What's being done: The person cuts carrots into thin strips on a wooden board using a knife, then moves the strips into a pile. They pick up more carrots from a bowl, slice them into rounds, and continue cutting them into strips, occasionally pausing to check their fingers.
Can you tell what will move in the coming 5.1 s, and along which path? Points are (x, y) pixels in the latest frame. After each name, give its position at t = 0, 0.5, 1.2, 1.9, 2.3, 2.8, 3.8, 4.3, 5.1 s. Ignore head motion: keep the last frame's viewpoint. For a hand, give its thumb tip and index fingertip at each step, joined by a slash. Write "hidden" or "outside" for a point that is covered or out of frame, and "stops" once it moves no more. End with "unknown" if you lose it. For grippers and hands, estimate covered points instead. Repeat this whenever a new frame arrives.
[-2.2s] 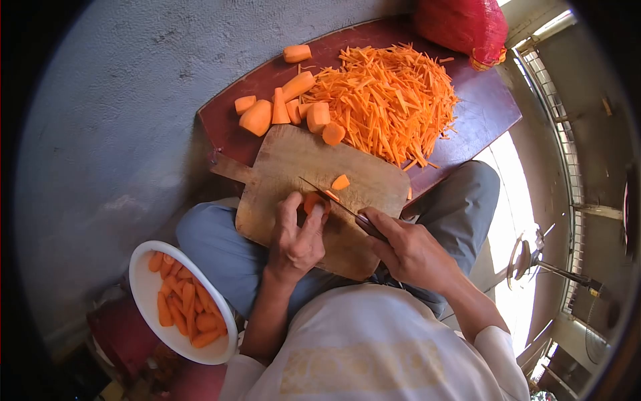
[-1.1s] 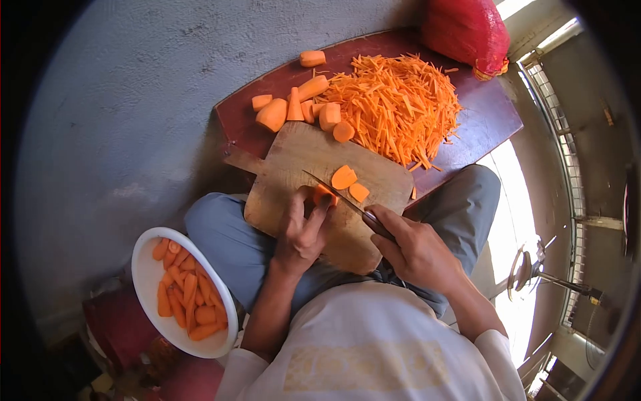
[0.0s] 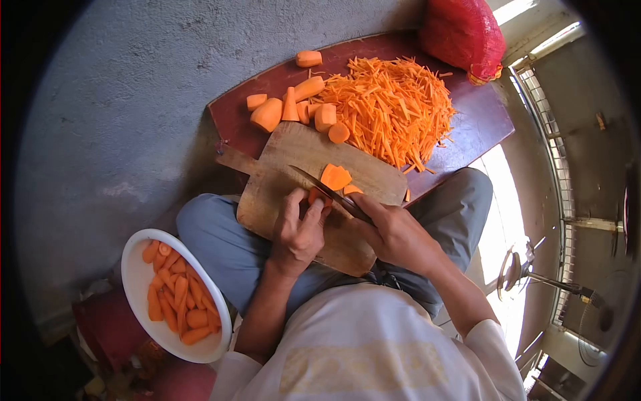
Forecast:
kitchen knife: (333, 194) (353, 220) (336, 198) (326, 203) (332, 197) (341, 223) (334, 214) (338, 169) (315, 172)
left hand: (322, 209)/(322, 197) (318, 212)/(325, 195) (316, 212)/(320, 196) (312, 219)/(319, 201) (309, 212)/(318, 197) (308, 217)/(316, 197) (308, 219)/(314, 203) (318, 210)/(319, 203) (322, 219)/(316, 213)
right hand: (356, 228)/(350, 199) (382, 261)/(377, 225) (366, 238)/(361, 207) (351, 240)/(348, 208) (359, 237)/(357, 208) (366, 258)/(360, 226) (369, 258)/(363, 227) (371, 213)/(366, 183) (349, 203)/(346, 180)

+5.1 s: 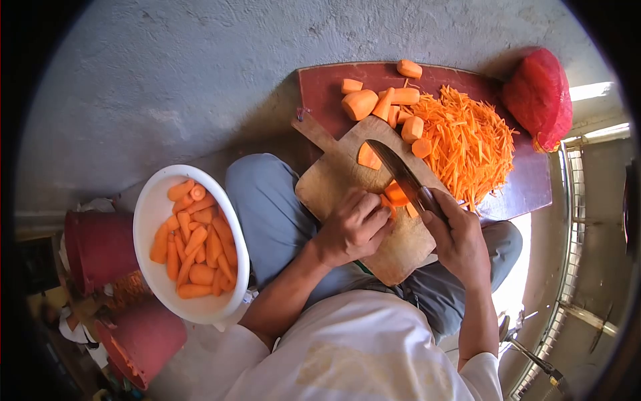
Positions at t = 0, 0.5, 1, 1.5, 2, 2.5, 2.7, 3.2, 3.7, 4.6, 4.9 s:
kitchen knife: (405, 177) (402, 183) (409, 168) (411, 214) (411, 234) (401, 229) (400, 224) (400, 204) (399, 224) (401, 212) (399, 217)
bunch of flat carrot slices: (398, 193) (411, 177) (402, 176) (410, 174) stops
left hand: (388, 222)/(387, 215) (386, 217)/(389, 208) (386, 216)/(387, 204) (381, 213)/(388, 204) (369, 219)/(386, 203) (375, 222)/(383, 202) (375, 221)/(385, 204) (368, 217)/(384, 203) stops
right hand: (426, 217)/(428, 196) (422, 215)/(425, 194) (429, 203)/(432, 186) (429, 263)/(436, 229) (425, 280)/(433, 245) (420, 280)/(424, 250) (416, 272)/(421, 242) (416, 250)/(420, 221) (416, 271)/(422, 238) (417, 257)/(421, 227) (412, 262)/(417, 231)

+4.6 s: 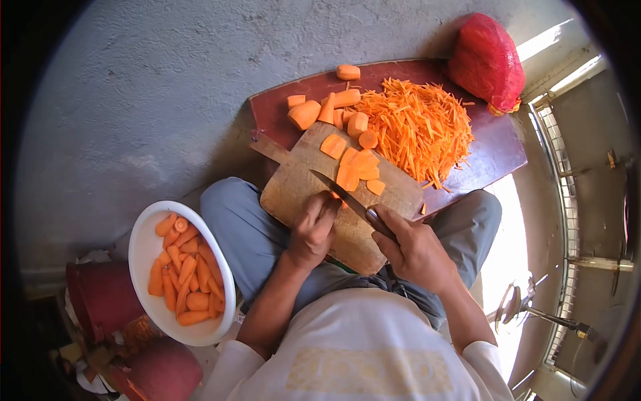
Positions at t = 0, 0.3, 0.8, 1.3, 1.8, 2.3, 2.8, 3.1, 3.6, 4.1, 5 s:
kitchen knife: (350, 199) (350, 204) (339, 199) (348, 187) (349, 187) (352, 200) (362, 177) (361, 202) (353, 209) (356, 211) (343, 199)
peeled carrot chunk: (339, 199) (338, 201) (341, 196) (345, 198) (339, 200) (337, 211) (342, 215) (341, 209) (332, 203) (328, 196) (328, 197)
left hand: (325, 215)/(339, 196) (329, 215)/(339, 197) (328, 216)/(338, 201) (343, 206)/(343, 191) (342, 205)/(339, 188) (345, 213)/(339, 200) (343, 227)/(345, 205) (339, 221)/(336, 199) (337, 211)/(330, 195) (328, 204)/(323, 191) (329, 204)/(322, 191)
right hand: (376, 238)/(373, 209) (372, 244)/(371, 213) (356, 228)/(355, 201) (366, 214)/(362, 201) (369, 212)/(364, 194) (372, 230)/(368, 208) (379, 205)/(377, 185) (380, 236)/(380, 214) (372, 240)/(371, 218) (384, 255)/(379, 221) (365, 236)/(363, 207)

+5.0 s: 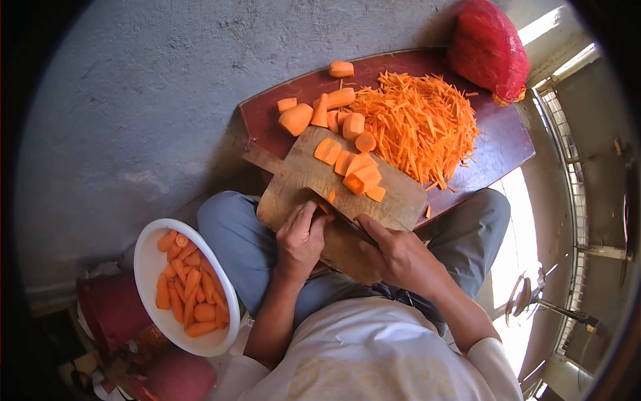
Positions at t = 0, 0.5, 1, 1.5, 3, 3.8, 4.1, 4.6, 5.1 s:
kitchen knife: (340, 212) (348, 218) (338, 214) (343, 213) (334, 217) (418, 193) (411, 214) (376, 202) (373, 176)
peeled carrot chunk: (324, 209) (323, 207) (324, 210) (323, 211) (320, 210) (338, 196) (350, 200) hidden hidden
bunch of flat carrot slices: (361, 173) (361, 173) (361, 173) (361, 173) (361, 173) (361, 173) (361, 174) (348, 155) (348, 133)
left hand: (326, 216)/(317, 203) (322, 216)/(318, 204) (317, 214)/(318, 208) (324, 216)/(318, 207) (316, 217)/(318, 206) (345, 210)/(334, 181) (360, 206)/(350, 167) (347, 180)/(340, 137) (337, 162)/(336, 119)
right hand: (364, 251)/(361, 219) (377, 260)/(371, 228) (363, 255)/(362, 223) (367, 247)/(365, 220) (356, 253)/(355, 224) (439, 216)/(427, 207) (427, 227)/(416, 218) (389, 204)/(378, 203) (379, 181)/(369, 178)

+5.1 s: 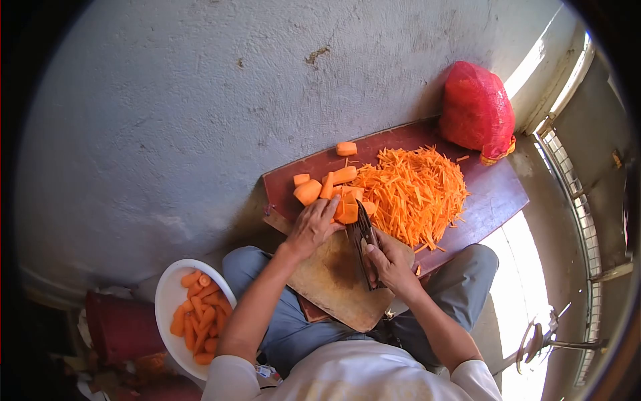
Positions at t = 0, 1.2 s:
left hand: (340, 229)/(338, 195) (332, 216)/(330, 185)
right hand: (367, 244)/(361, 242) (380, 243)/(374, 232)

